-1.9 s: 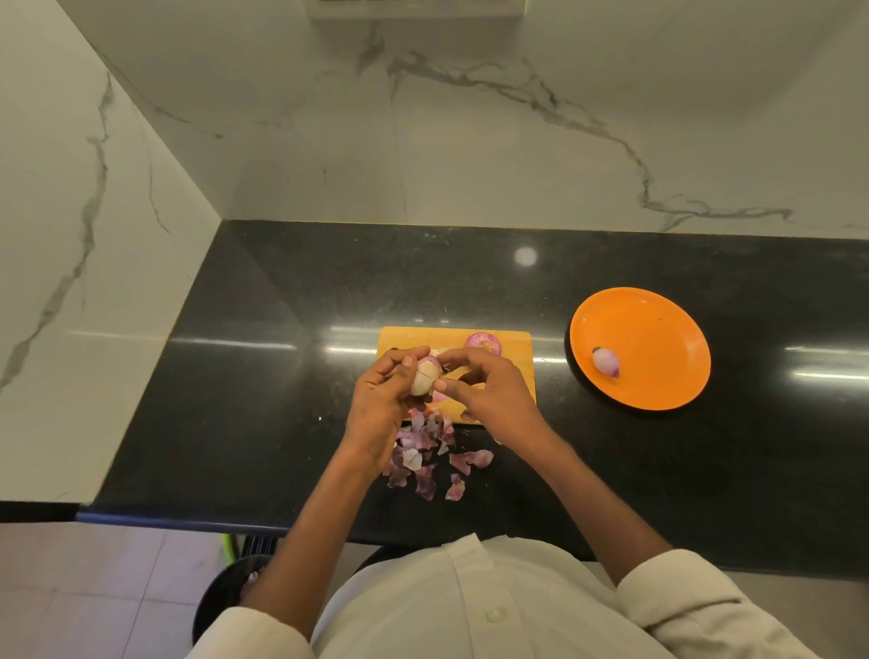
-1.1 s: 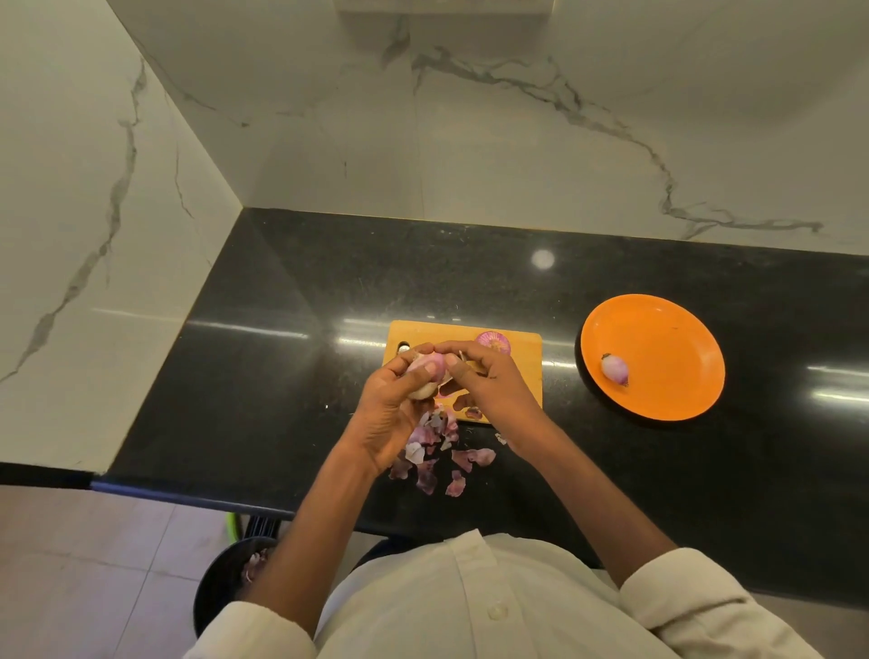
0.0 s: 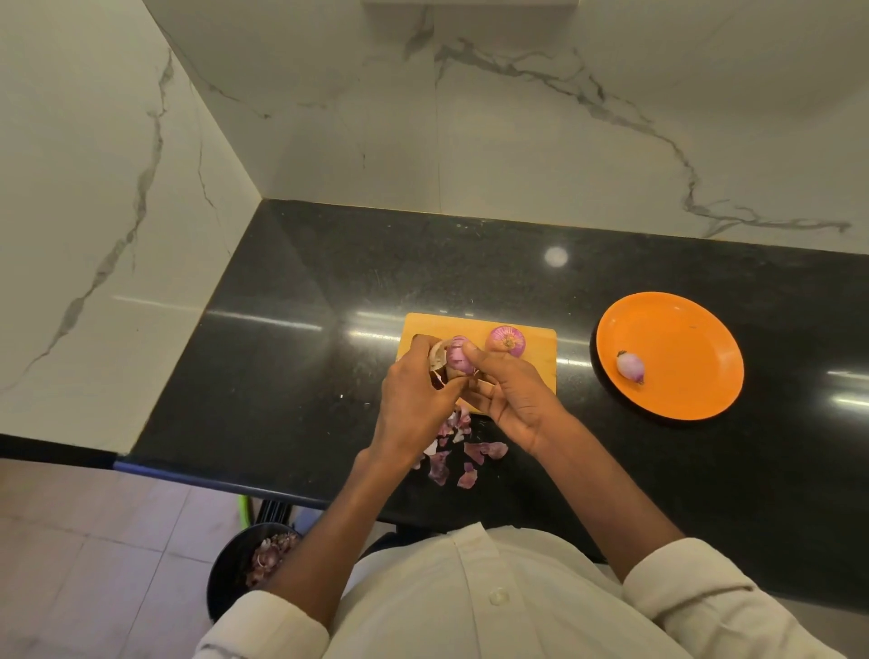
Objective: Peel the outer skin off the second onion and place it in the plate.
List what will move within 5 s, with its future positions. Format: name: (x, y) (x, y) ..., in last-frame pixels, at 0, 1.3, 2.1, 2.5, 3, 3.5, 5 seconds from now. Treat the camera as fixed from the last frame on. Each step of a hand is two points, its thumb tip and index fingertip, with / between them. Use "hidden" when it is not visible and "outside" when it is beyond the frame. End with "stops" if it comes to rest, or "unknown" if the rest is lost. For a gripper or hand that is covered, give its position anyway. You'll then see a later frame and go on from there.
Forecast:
left hand: (471, 376)/(452, 351) (455, 360)/(456, 355) (456, 364)/(461, 367) (439, 355)/(449, 358) (441, 356)/(446, 361) (428, 375)/(441, 379) (432, 359)/(432, 355)
right hand: (465, 349)/(458, 353) (472, 348)/(463, 330) (469, 356)/(462, 331) (478, 350)/(471, 329) (475, 349)/(466, 330) (482, 348)/(463, 340) (463, 363)/(458, 342)

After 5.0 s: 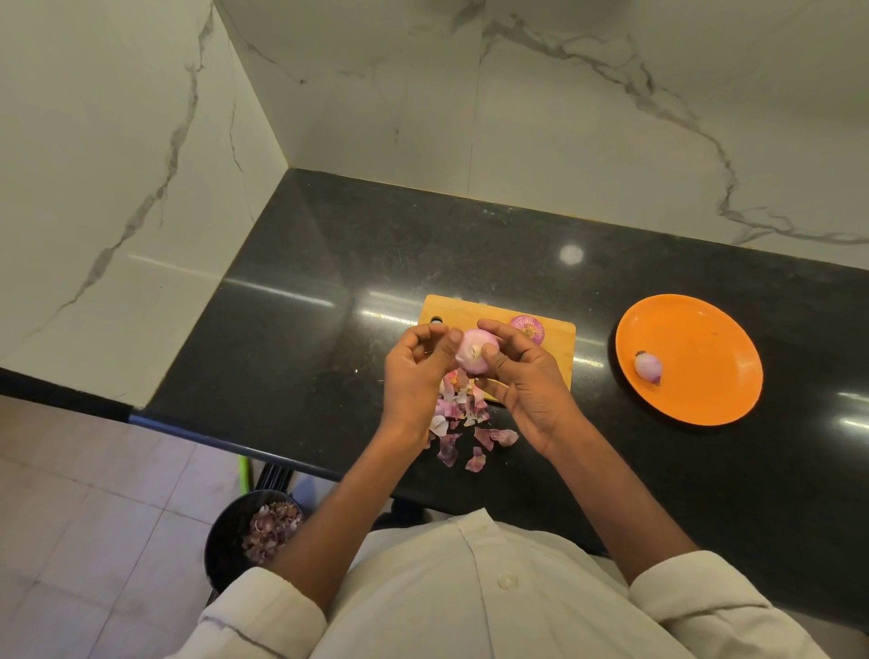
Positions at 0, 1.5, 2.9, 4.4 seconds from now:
small red onion: (475, 351) (468, 345) (498, 315) (498, 331)
left hand: (455, 340)/(455, 336) (436, 343)/(447, 344) (485, 317)/(481, 304) (478, 327)/(470, 329)
right hand: (486, 347)/(481, 326) (468, 357)/(469, 322) (494, 333)/(514, 313) (497, 349)/(509, 325)

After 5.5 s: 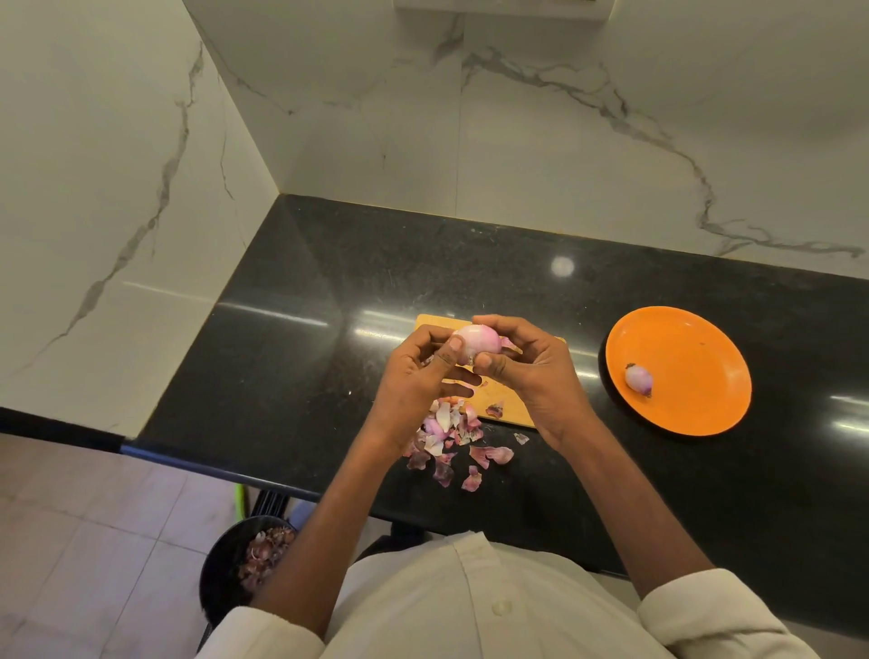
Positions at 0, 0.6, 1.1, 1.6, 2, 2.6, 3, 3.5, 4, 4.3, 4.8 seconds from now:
left hand: (456, 343)/(461, 344) (453, 357)/(455, 355) (433, 344)/(456, 342) (460, 342)/(460, 352) (478, 339)/(468, 329) (459, 344)/(464, 342) (455, 334)/(462, 340) (437, 357)/(440, 365) (466, 344)/(463, 341) (471, 347)/(466, 350) (463, 350)/(457, 362)
right hand: (477, 360)/(479, 326) (469, 379)/(470, 341) (479, 353)/(477, 326) (496, 343)/(482, 320) (498, 337)/(486, 314) (496, 340)/(481, 318) (492, 339)/(481, 314) (494, 343)/(483, 328) (482, 357)/(485, 332) (489, 357)/(494, 333) (493, 356)/(493, 331)

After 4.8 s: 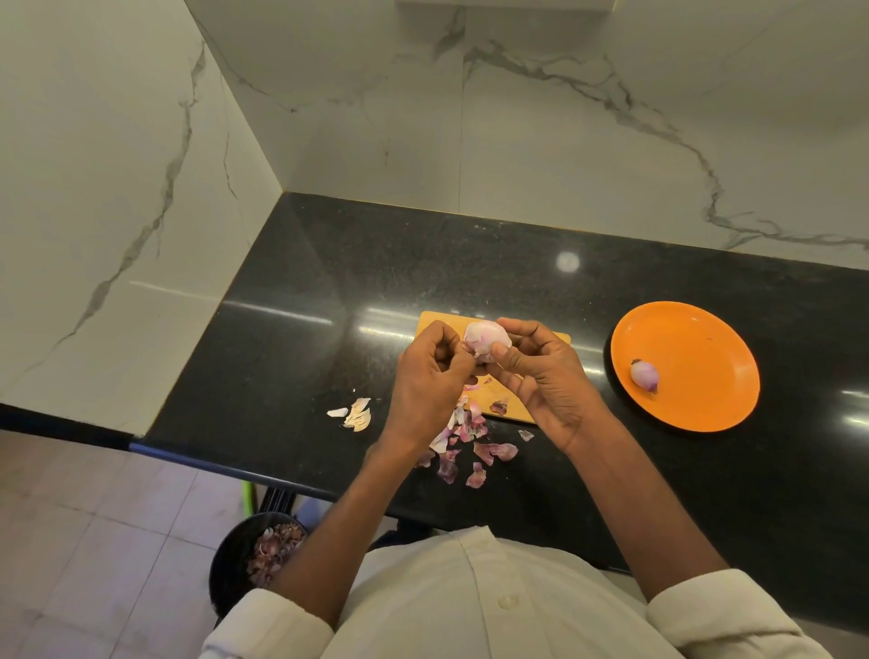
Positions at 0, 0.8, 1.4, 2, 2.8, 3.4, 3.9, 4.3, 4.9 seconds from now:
left hand: (467, 347)/(461, 359) (466, 333)/(473, 340) (472, 336)/(470, 326) (456, 335)/(469, 341) (470, 334)/(472, 344) (462, 326)/(479, 329) (463, 333)/(470, 334) (458, 336)/(462, 335) (455, 331)/(461, 340)
right hand: (496, 352)/(497, 328) (508, 319)/(491, 322) (507, 325)/(497, 314) (508, 325)/(492, 318) (502, 346)/(502, 321) (502, 342)/(492, 318) (500, 337)/(490, 317) (486, 341)/(480, 320) (489, 333)/(481, 323)

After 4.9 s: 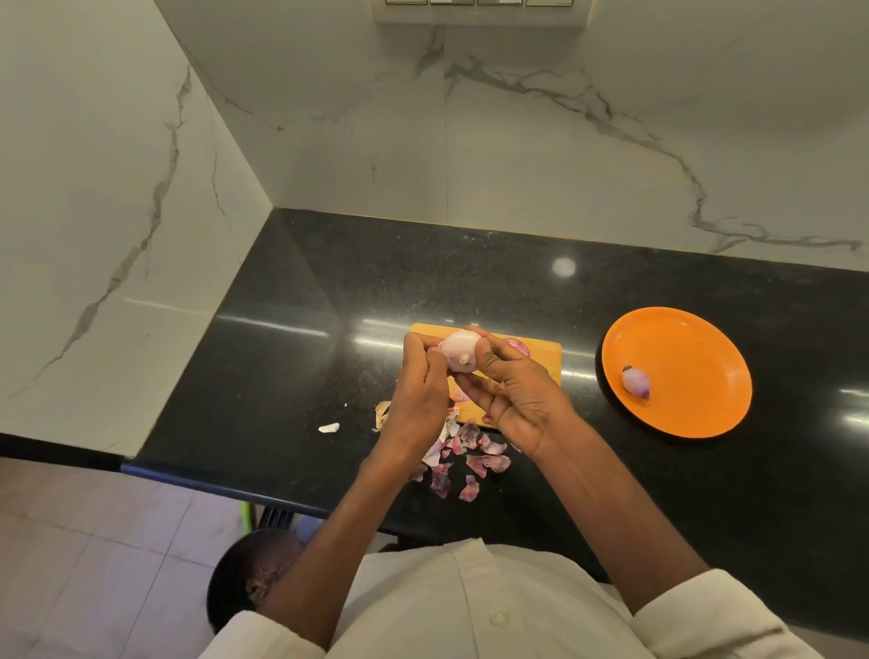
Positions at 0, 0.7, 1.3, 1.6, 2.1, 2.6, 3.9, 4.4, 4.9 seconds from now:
small red onion: (460, 351) (460, 343) (456, 352) (459, 352) (459, 354) (466, 358) (492, 353) (473, 366) (474, 368)
left hand: (441, 344)/(447, 352) (431, 339)/(444, 344) (424, 335)/(434, 347) (433, 333)/(440, 345) (436, 333)/(441, 347) (432, 347)/(447, 362) (427, 364)/(438, 377) (445, 369)/(448, 354) (464, 364)/(464, 358)
right hand: (475, 346)/(467, 335) (476, 341)/(469, 328) (463, 344)/(469, 330) (471, 349)/(461, 329) (472, 352)/(467, 335) (488, 339)/(459, 341) (494, 350)/(469, 349) (487, 358)/(472, 357) (487, 355)/(470, 362)

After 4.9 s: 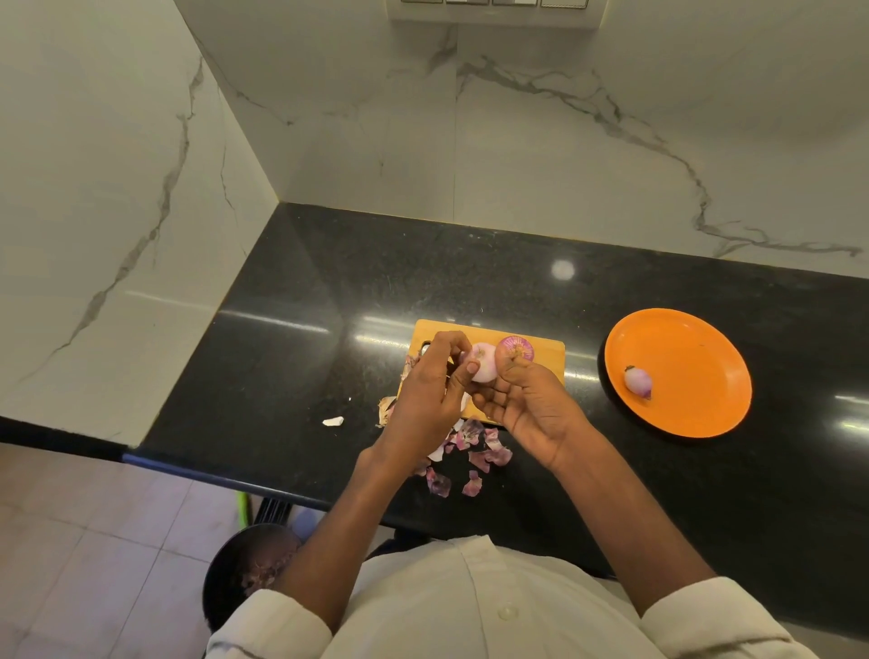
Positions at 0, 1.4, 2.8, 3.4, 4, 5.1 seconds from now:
left hand: (472, 359)/(472, 353) (451, 368)/(459, 347) (445, 353)/(458, 357) (471, 360)/(467, 347) (468, 363)/(465, 357) (456, 350)/(457, 348)
right hand: (495, 351)/(478, 357) (484, 347)/(474, 345) (483, 371)/(465, 364) (490, 355)/(481, 342) stops

